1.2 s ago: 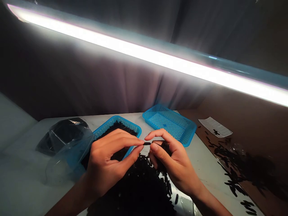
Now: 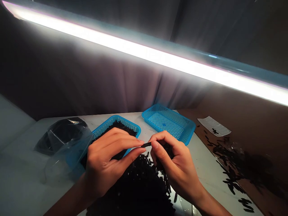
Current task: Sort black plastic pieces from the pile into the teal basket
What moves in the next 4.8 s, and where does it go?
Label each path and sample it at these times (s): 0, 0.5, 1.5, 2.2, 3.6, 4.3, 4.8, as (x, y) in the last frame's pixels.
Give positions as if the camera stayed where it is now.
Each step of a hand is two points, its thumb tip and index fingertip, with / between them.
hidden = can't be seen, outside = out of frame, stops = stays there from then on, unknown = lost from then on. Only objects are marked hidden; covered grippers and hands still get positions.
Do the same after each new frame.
handful of black plastic pieces: (166, 150) (164, 147) (166, 152) (167, 154) (157, 155) (164, 147) (167, 148)
small black plastic piece: hidden hidden (145, 144) (146, 147) (185, 128) stops
left hand: (143, 146)/(144, 145) (126, 128)/(125, 119) (141, 143)/(144, 143) (143, 147)/(142, 149) (146, 155)/(151, 156) (138, 144)/(142, 144) (139, 143)/(143, 143)
right hand: (150, 140)/(150, 149) (150, 133)/(149, 139) (148, 145)/(147, 143) (149, 147)/(147, 146) (142, 167)/(136, 161) (145, 143)/(143, 142) (148, 140)/(146, 145)

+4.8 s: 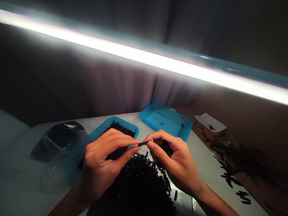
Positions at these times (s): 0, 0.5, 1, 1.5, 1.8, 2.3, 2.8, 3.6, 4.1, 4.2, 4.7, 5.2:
handful of black plastic pieces: (164, 148) (164, 149) (155, 153) (151, 150) (158, 147) (159, 148) (160, 148) (162, 149) (161, 147) (157, 147) (152, 159) (161, 151)
left hand: (137, 145)/(140, 144) (140, 147)/(143, 148) (152, 161)/(148, 154) (141, 155)/(148, 155) (133, 143)/(140, 142) (136, 146)/(137, 136) (136, 145)/(137, 145) (139, 146)/(140, 146) (126, 131)/(126, 126) (131, 137)/(131, 127) (140, 154)/(148, 155) (136, 145)/(142, 142)
right hand: (145, 141)/(144, 146) (145, 142)/(144, 150) (143, 137)/(133, 134) (138, 145)/(128, 140) (141, 143)/(138, 140) (143, 143)/(143, 144) (144, 144)/(145, 144) (145, 142)/(146, 150) (146, 137)/(141, 139) (142, 141)/(136, 139) (134, 171)/(133, 164) (144, 146)/(143, 144)

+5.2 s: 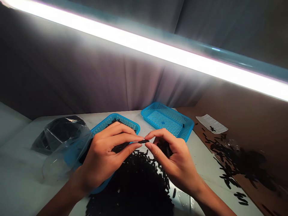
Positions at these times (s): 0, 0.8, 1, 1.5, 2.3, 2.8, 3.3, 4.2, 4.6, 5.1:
handful of black plastic pieces: (164, 148) (167, 149) (168, 150) (159, 145) (163, 148) (168, 148) (166, 148) (157, 143) (155, 154) (156, 153)
left hand: (139, 141)/(145, 139) (138, 143)/(142, 140) (139, 143)/(142, 142) (131, 129)/(132, 116) (141, 145)/(145, 145) (139, 140)/(141, 139) (142, 144)/(144, 143) (151, 152)/(153, 154) (159, 159)/(157, 150) (148, 143)/(150, 143)
right hand: (146, 142)/(146, 141) (147, 143)/(148, 146) (148, 143)/(148, 148) (140, 142)/(139, 140) (142, 145)/(142, 145) (146, 142)/(147, 142) (147, 140)/(147, 148) (144, 133)/(144, 142) (144, 131)/(145, 138) (145, 129)/(145, 136)

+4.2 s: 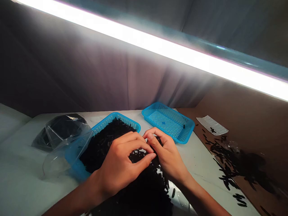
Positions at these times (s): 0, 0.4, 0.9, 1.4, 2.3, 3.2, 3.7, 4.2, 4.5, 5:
handful of black plastic pieces: (158, 143) (156, 153) (157, 153) (166, 145) (169, 149) hidden hidden hidden hidden (156, 142)
small black plastic piece: hidden hidden (149, 142) (145, 136) (147, 142) hidden hidden hidden hidden hidden
left hand: (152, 151)/(154, 154) (159, 158)/(158, 149) (149, 142)/(151, 143) (144, 136)/(142, 134) (146, 144)/(147, 142) (130, 127)/(131, 123) (130, 127)/(131, 124) (136, 134)/(137, 131) (156, 157)/(158, 149) (147, 141)/(147, 143)
right hand: (145, 132)/(145, 141) (145, 130)/(146, 137) (146, 128)/(145, 135) (149, 135)/(145, 134) (151, 138)/(148, 144) (177, 123)/(180, 120) (175, 123)/(178, 120) (207, 115)/(211, 114) (157, 126)/(152, 129) (144, 122)/(135, 129)

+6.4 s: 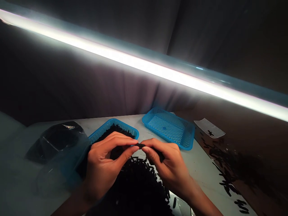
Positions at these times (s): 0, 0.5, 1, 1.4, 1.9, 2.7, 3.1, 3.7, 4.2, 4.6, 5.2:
handful of black plastic pieces: (158, 154) (160, 156) (151, 152) (150, 156) (159, 154) (150, 157) (150, 156) (164, 158) (155, 147) (157, 148) (163, 153)
small black plastic piece: hidden hidden hidden hidden hidden hidden hidden hidden hidden (146, 151) (140, 146)
left hand: (136, 146)/(138, 145) (137, 149)/(137, 150) (133, 145)/(132, 138) (138, 150)/(141, 151) (134, 149)/(136, 153) (144, 157)/(146, 155) (138, 149)/(140, 154) (135, 148)/(137, 149) (146, 158)/(147, 153) (139, 150)/(141, 153) (134, 147)/(136, 145)
right hand: (141, 147)/(136, 152) (142, 148)/(135, 153) (140, 147)/(139, 156) (142, 151)/(136, 153) (141, 146)/(138, 149) (140, 154)/(133, 151) (138, 151)/(134, 149) (143, 148)/(141, 149) (141, 136)/(138, 144) (143, 135)/(140, 143) (144, 146)/(143, 148)

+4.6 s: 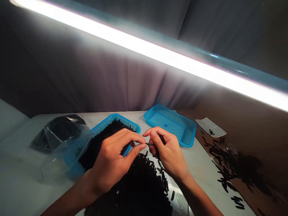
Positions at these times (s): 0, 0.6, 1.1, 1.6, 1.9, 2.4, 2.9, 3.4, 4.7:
handful of black plastic pieces: (160, 142) (167, 147) (163, 146) (161, 150) (162, 149) (168, 152) (164, 149) (157, 151) (168, 149)
small black plastic piece: (149, 144) (144, 139) hidden hidden hidden hidden hidden hidden hidden
small black plastic piece: hidden hidden hidden (145, 142) (142, 139) (143, 142) (134, 129) hidden hidden
small black plastic piece: hidden hidden hidden hidden hidden hidden hidden (148, 149) (145, 140)
left hand: (143, 143)/(145, 146) (138, 140)/(140, 137) (130, 130)/(132, 123) (139, 141)/(140, 143) (137, 138)/(138, 140) (140, 142)/(141, 140) (130, 130)/(133, 128) (145, 148)/(148, 150) (136, 142)/(144, 144)
right hand: (147, 128)/(143, 137) (147, 139)/(147, 141) (145, 141)/(146, 135) (141, 145)/(141, 142) (142, 143)/(142, 141) (147, 144)/(147, 142) (145, 143)/(144, 138) (148, 148)/(140, 139) (147, 140)/(145, 145)

